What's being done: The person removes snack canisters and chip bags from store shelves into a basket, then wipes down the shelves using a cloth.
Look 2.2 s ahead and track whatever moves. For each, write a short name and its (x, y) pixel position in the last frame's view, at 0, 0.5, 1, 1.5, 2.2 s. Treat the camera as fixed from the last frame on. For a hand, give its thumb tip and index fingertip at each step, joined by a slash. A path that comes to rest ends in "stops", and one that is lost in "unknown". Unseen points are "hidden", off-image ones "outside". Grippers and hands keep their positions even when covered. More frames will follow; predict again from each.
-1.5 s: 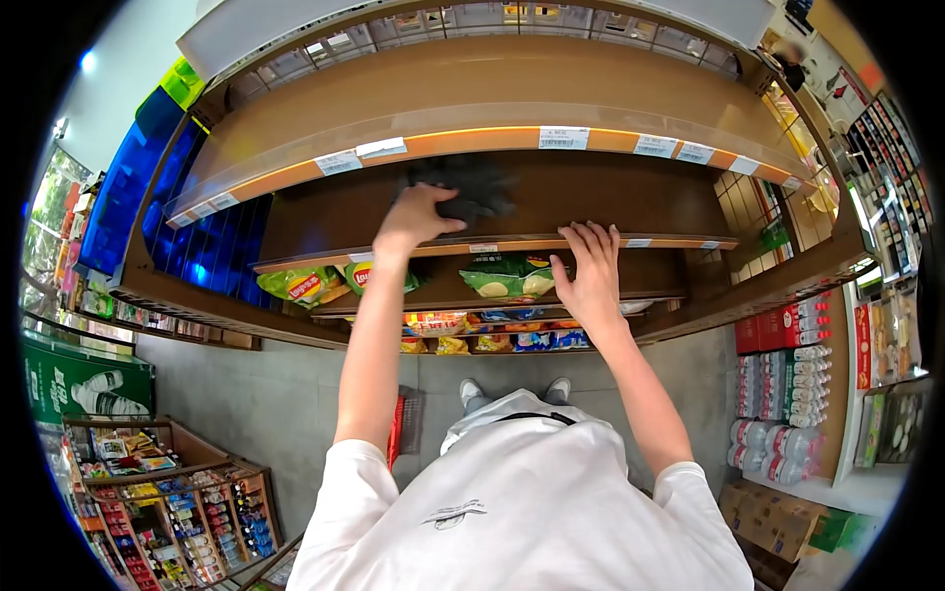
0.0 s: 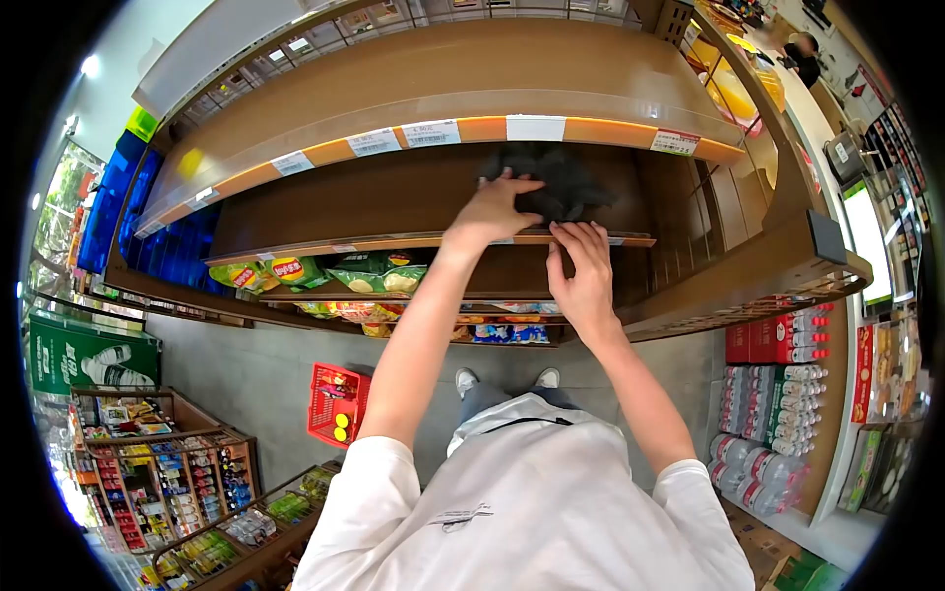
dark gray cleaning cloth: (552, 183) (507, 184) (538, 187) (609, 194) (615, 193)
left hand: (534, 224)/(538, 183) (509, 226)/(511, 184) (517, 227)/(517, 192) (610, 210)/(621, 185) (607, 208)/(623, 192)

